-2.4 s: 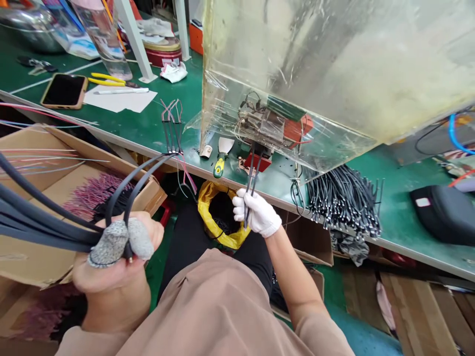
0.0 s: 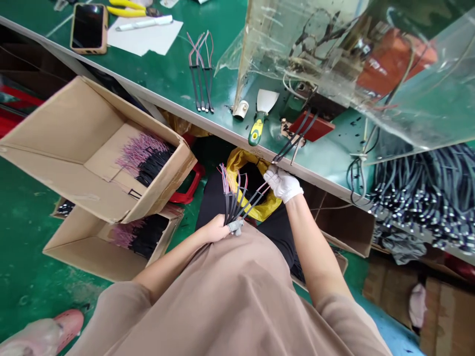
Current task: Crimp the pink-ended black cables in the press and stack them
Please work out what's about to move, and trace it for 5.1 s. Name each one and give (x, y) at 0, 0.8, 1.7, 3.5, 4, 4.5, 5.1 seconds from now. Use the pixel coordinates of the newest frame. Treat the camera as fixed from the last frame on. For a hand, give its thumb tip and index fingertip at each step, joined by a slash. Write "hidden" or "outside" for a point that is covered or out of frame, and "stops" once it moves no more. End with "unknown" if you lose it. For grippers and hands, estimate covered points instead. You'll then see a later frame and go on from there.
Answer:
bundle of pink-ended black cables: (233, 202) (199, 184) (242, 114) hidden hidden (118, 162) (233, 199)
pair of black cables: hidden hidden outside (315, 143) (316, 148) (315, 141) (308, 146)
left hand: (245, 223)/(239, 236) (226, 212)/(231, 207) (287, 142)/(282, 138) unknown
right hand: (279, 167)/(277, 166) (293, 187)/(289, 178) outside (312, 128)/(307, 124) (316, 130)/(311, 120) (314, 133)/(290, 145) (269, 166)/(266, 169)

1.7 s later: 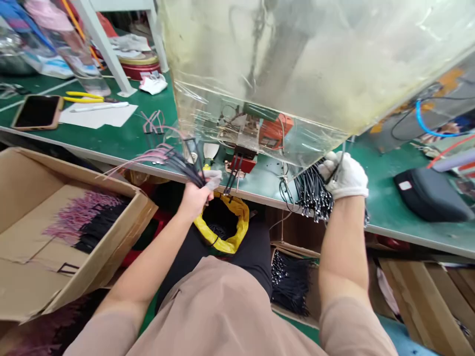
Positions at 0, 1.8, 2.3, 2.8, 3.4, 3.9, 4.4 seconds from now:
bundle of pink-ended black cables: (186, 166) hidden hidden (69, 222) (196, 236) (196, 241) (188, 239)
pair of black cables: (338, 166) (246, 175) (250, 178) (243, 175) (240, 178) stops
right hand: (341, 154)/(336, 155) (241, 166)/(236, 165) (246, 167)/(239, 161) (240, 170)/(228, 180) (225, 197)/(223, 201) (236, 195)/(237, 198) unknown

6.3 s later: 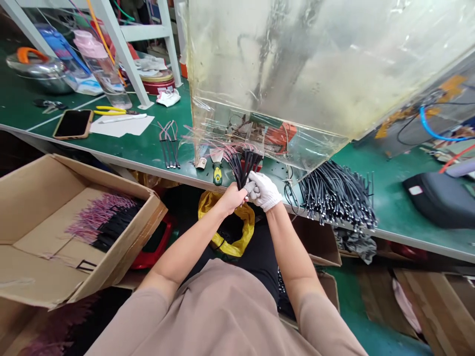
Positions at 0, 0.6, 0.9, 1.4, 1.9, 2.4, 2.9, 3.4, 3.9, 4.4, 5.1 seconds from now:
bundle of pink-ended black cables: (239, 165) (219, 213) (218, 218) (209, 229) (184, 226) (164, 213) (118, 152) (166, 143) (159, 146) (167, 141) (164, 138)
pair of black cables: (255, 166) (253, 175) (257, 172) (283, 177) (258, 205) (242, 223) (243, 217) (239, 221) (236, 216) hidden hidden
left hand: (255, 186)/(251, 194) (239, 233)/(235, 250) (236, 239)/(232, 257) (226, 255)/(220, 270) (207, 247)/(209, 263) (195, 234)/(203, 239) (167, 170)/(174, 176) (175, 156)/(163, 149) (186, 177)/(188, 171) (163, 148)/(157, 136) (174, 144)/(172, 135)
right hand: (246, 170)/(250, 180) (251, 164)/(248, 172) (260, 162)/(255, 172) (296, 159)/(282, 169) unknown

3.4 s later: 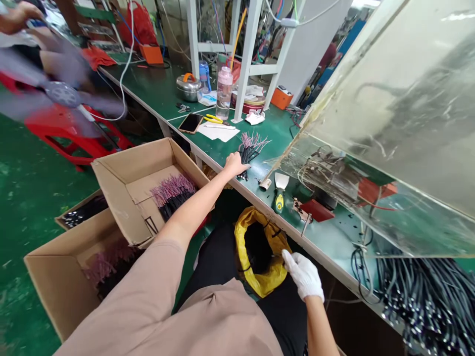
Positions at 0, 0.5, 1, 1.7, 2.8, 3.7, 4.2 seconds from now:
pair of black cables: (281, 257) (278, 249) hidden hidden (275, 189) (271, 223) (270, 226)
left hand: (248, 167)/(241, 158) (253, 190)/(256, 185) (241, 156)/(241, 146) (250, 157)/(250, 148) (274, 201)/(259, 192) (268, 201)/(268, 196) (276, 214)/(261, 189)
right hand: (283, 251)/(288, 267) (279, 252)/(279, 254) (281, 250)/(282, 265) (273, 254)/(272, 260) (271, 196)/(270, 189) (274, 213)/(267, 208) (274, 211)/(269, 204)

